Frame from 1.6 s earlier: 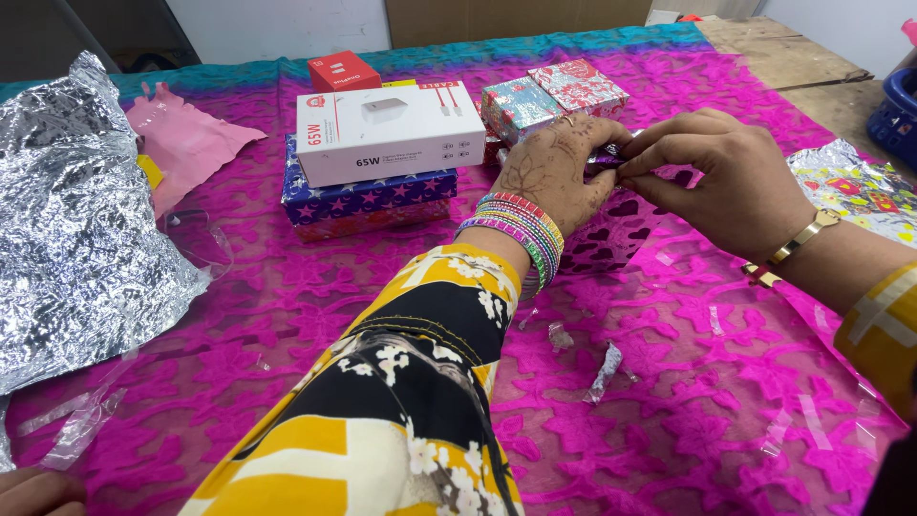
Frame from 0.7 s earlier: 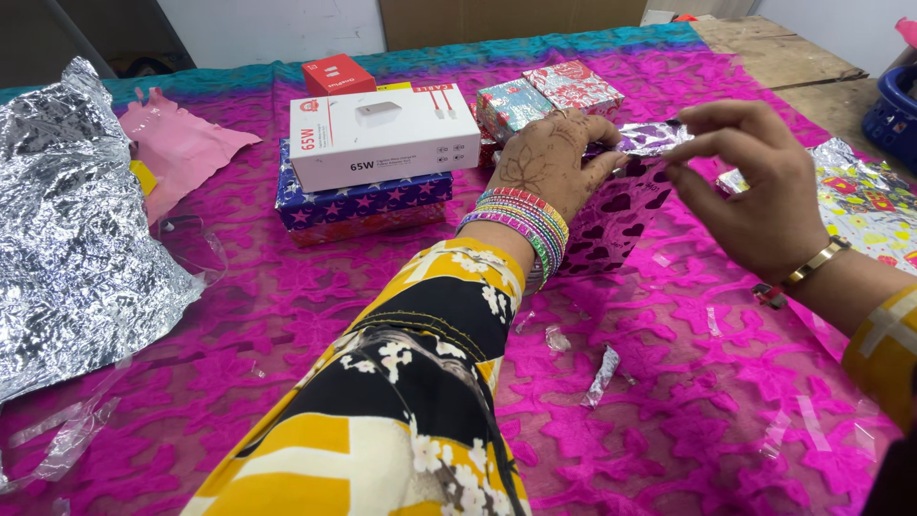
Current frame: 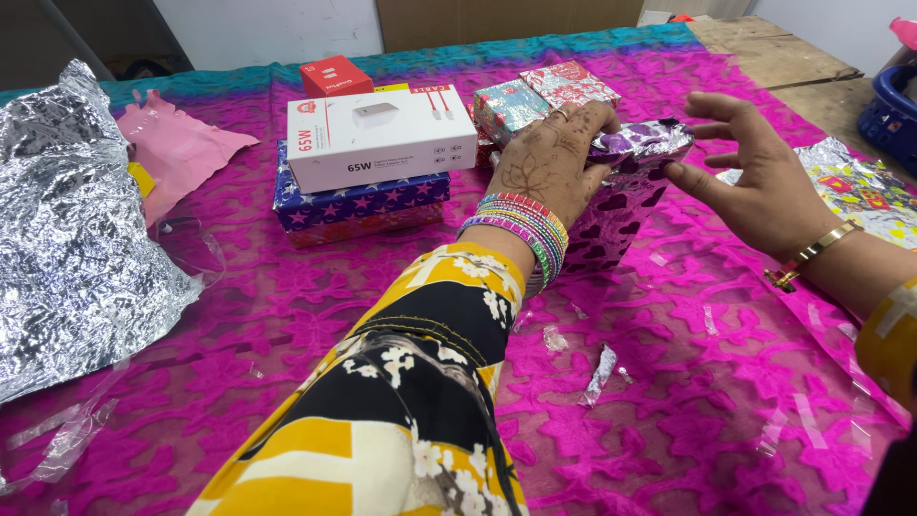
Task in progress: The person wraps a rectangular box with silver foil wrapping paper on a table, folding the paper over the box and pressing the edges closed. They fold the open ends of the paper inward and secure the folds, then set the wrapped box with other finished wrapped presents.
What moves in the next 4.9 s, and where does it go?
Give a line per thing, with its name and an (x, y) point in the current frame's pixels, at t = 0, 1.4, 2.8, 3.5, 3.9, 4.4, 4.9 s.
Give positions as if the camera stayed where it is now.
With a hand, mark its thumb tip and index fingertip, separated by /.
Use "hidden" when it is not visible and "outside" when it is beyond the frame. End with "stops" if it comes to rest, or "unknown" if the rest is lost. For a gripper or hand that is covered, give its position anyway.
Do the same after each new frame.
box wrapped in silver foil with purple hearts: (616, 201) (611, 201) (589, 223) (591, 237) (588, 236) (603, 206) (596, 177)
left hand: (607, 169)/(608, 132) (603, 180)/(603, 149) (546, 209)/(479, 170) (564, 222)/(506, 219) (555, 212)/(504, 219) (537, 211)/(528, 188) (569, 225)/(554, 169)
right hand: (673, 174)/(691, 105) (657, 200)/(671, 112) (658, 223)/(640, 252) (672, 225)/(645, 237) (642, 276)/(633, 210) (647, 232)/(648, 200) (678, 203)/(671, 172)

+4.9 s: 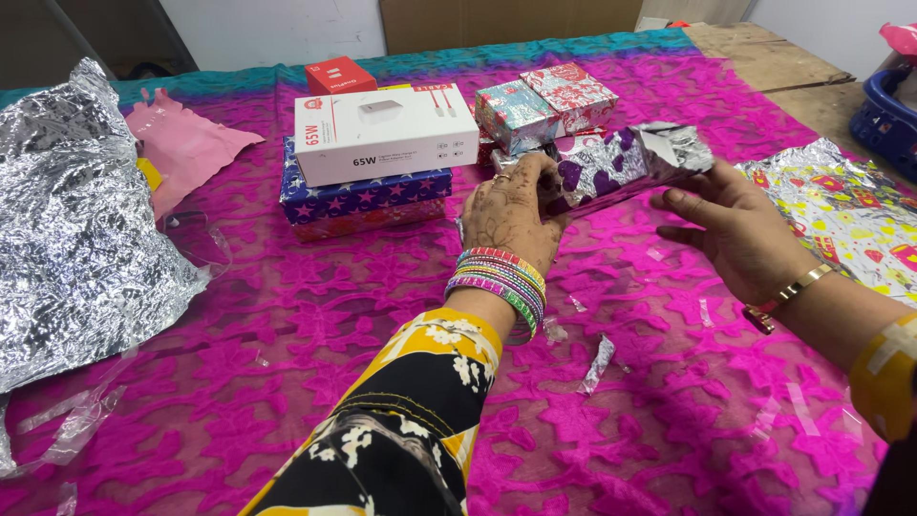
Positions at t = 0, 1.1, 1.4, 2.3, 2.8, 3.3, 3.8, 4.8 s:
box wrapped in silver foil with purple hearts: (595, 172) (565, 212) (556, 211) (548, 212) (606, 193) (606, 205) (615, 205) (614, 210)
left hand: (568, 220)/(552, 163) (546, 250)/(551, 194) (536, 241)/(548, 190) (518, 244)/(529, 192) (569, 238)/(533, 178) (589, 211)/(527, 173) (588, 178)/(546, 137) (600, 169)/(579, 157)
right hand: (677, 199)/(671, 167) (644, 201)/(637, 204) (659, 190)/(648, 196) (700, 174)/(693, 174) (661, 205)/(676, 153) (656, 193)/(673, 143) (663, 187)/(669, 135) (682, 180)/(683, 142)

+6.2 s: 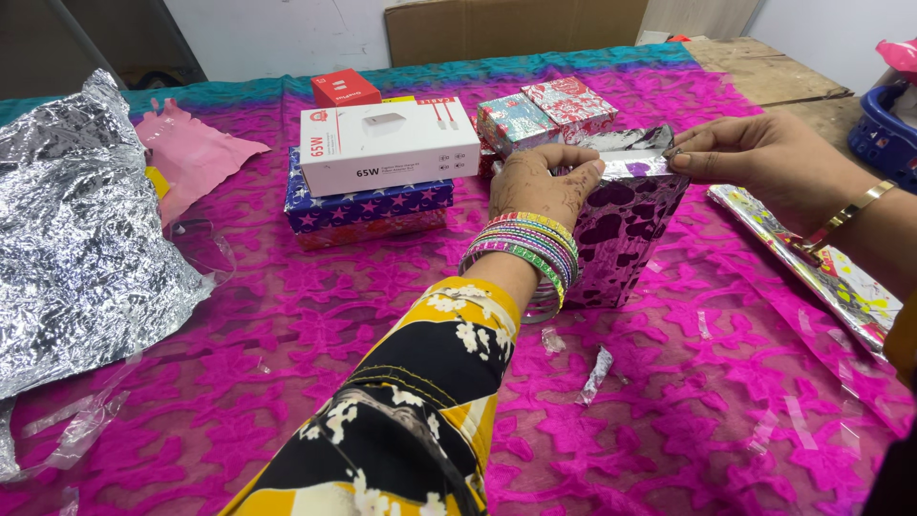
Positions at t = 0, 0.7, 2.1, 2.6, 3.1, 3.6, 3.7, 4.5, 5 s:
box wrapped in silver foil with purple hearts: (616, 222) (613, 222) (611, 238) (611, 234) (618, 232) (625, 234) (625, 233) (638, 249) (644, 234)
left hand: (603, 167)/(589, 163) (601, 170)/(585, 159) (595, 180)/(596, 166) (604, 173)/(601, 169) (592, 165)/(621, 146) (638, 159)/(629, 139) (632, 162)/(625, 149) (639, 168)/(654, 160) (652, 177)/(652, 174)
right hand: (682, 168)/(670, 163) (689, 163)/(675, 162) (691, 173)/(666, 167) (688, 171)/(670, 165) (683, 173)/(668, 164) (684, 174)/(668, 164) (685, 174)/(668, 165) (684, 175)/(667, 166) (692, 186)/(668, 167)

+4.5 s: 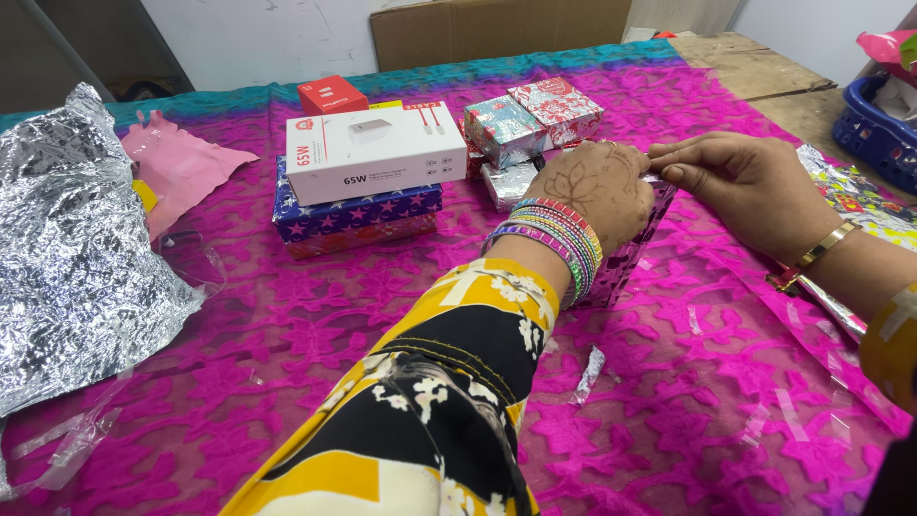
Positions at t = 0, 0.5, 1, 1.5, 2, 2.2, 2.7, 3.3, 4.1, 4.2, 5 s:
box wrapped in silver foil with purple hearts: (628, 249) (633, 234) (634, 234) hidden hidden hidden hidden hidden hidden hidden (640, 229)
small piece of clear tape: (792, 315) (792, 315) (792, 315) (792, 315) (792, 315) (791, 308) (798, 304) (808, 283) (760, 246) (746, 232) (706, 160)
left hand: (627, 169)/(641, 162) (639, 178)/(639, 175) (648, 180)/(640, 174) unknown
right hand: (671, 176)/(654, 167) (678, 187)/(654, 168) (766, 249)/(751, 238) (822, 291)/(806, 283) (823, 327)/(810, 309) (806, 334)/(798, 316) (805, 308)/(804, 306) (831, 283)/(818, 279) (780, 252)/(775, 232) (768, 242)/(765, 208) (728, 168)/(713, 114)

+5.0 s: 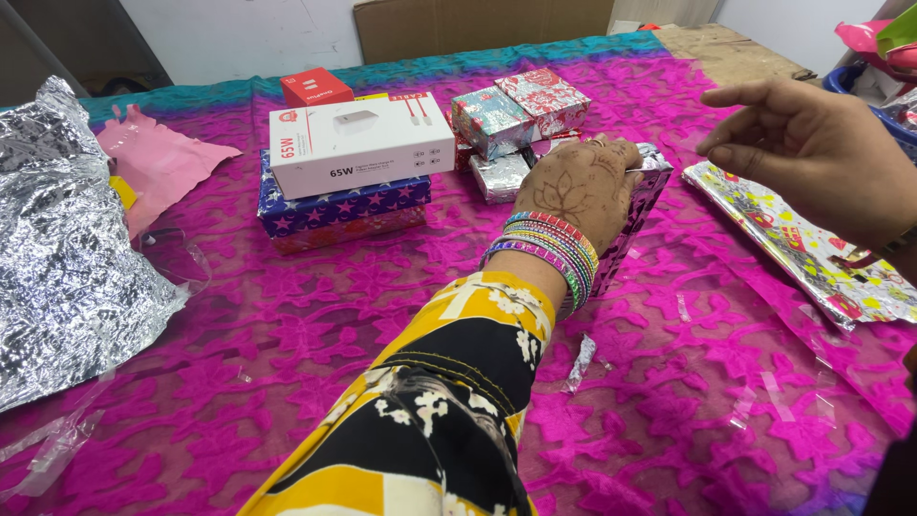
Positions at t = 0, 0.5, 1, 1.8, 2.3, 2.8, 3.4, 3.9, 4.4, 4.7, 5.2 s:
box wrapped in silver foil with purple hearts: (633, 219) (635, 213) (638, 217) (638, 219) (643, 208) (650, 198) (655, 192) (656, 192) (656, 191) (661, 191) (664, 187)
small piece of clear tape: (705, 145) (666, 167) (662, 170) (682, 168) (689, 176) (698, 189) (700, 166) (670, 161) (659, 164) stops
left hand: (641, 172)/(633, 163) (633, 163)/(639, 156) (659, 173)/(644, 179) (673, 163)/(648, 160) (636, 161)/(643, 150) (644, 156)/(635, 113) (635, 174)/(648, 154) (639, 175)/(648, 154) (659, 175)/(646, 154) stops
right hand: (720, 156)/(704, 102) (689, 174)/(670, 127) (679, 177)/(668, 131) (708, 160)/(706, 157) (702, 192)/(713, 194) (706, 199)/(713, 206) (719, 160)/(724, 157) (690, 158)/(681, 155) (681, 163)/(672, 159) (679, 166)/(674, 161) (673, 161)/(671, 159)

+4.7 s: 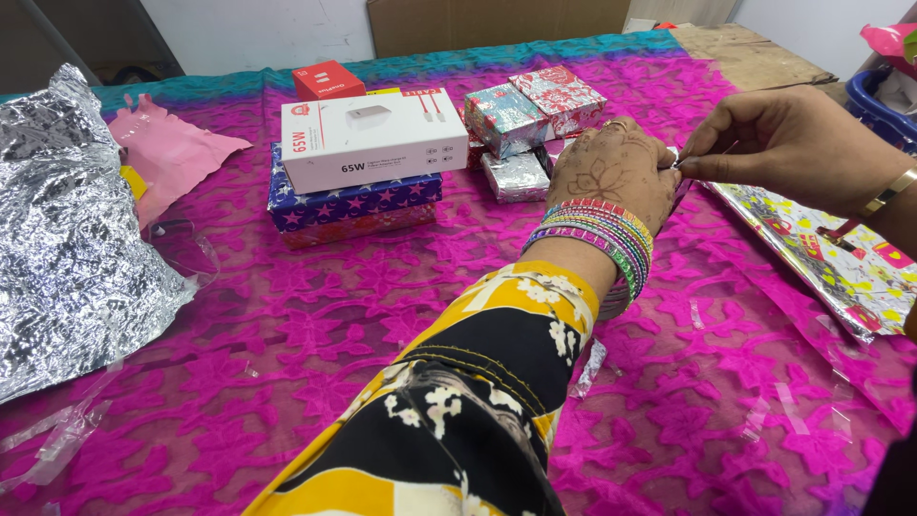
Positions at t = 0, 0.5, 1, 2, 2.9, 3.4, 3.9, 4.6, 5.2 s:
box wrapped in silver foil with purple hearts: (678, 193) (680, 190) (681, 187) (682, 190) (676, 200) (677, 210) (683, 225) (668, 234) (673, 228)
left hand: (678, 176)/(664, 158) (674, 175)/(660, 156) (677, 175)/(659, 157) (675, 179)/(651, 152) (668, 188)/(660, 170) (660, 198)/(668, 176) (657, 216)/(679, 188) (671, 228)/(644, 194) (680, 230)/(653, 198)
right hand: (697, 169)/(691, 164) (690, 164)/(688, 162) (676, 163)/(687, 164) (680, 150)/(664, 159) (679, 151)/(663, 158) (681, 158)/(666, 174) (692, 173)/(670, 186) (719, 172)/(695, 190) (834, 246)/(808, 251)

